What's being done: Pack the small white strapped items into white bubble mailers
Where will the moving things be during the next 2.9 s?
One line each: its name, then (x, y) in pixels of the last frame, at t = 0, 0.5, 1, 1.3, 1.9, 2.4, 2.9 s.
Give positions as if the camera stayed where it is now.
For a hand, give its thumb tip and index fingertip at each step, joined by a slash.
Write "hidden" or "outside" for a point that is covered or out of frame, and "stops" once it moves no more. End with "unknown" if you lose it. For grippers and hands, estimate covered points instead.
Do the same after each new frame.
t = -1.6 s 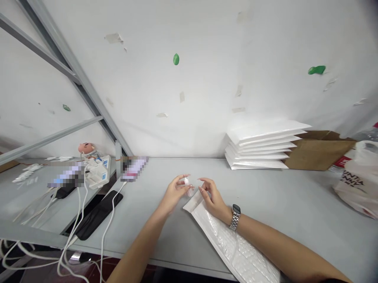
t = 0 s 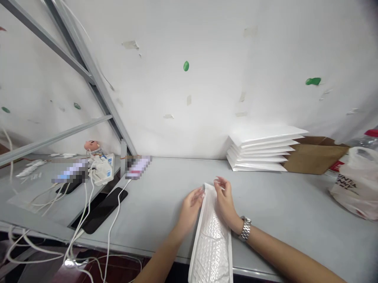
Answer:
white bubble mailer: (211, 239) (212, 241) (201, 219) (201, 183) (201, 183) (208, 205) (201, 205)
left hand: (204, 193)/(203, 188) (204, 204)/(203, 210) (194, 192)/(195, 204) (188, 183)/(188, 175) (206, 200)/(199, 187) (211, 221)/(209, 206) (202, 216)/(199, 203)
right hand: (217, 180)/(219, 177) (220, 184)/(219, 181) (226, 178)/(228, 171) (208, 182)/(202, 170) (205, 181)/(201, 176) (214, 172)/(207, 171) (226, 179)/(219, 182)

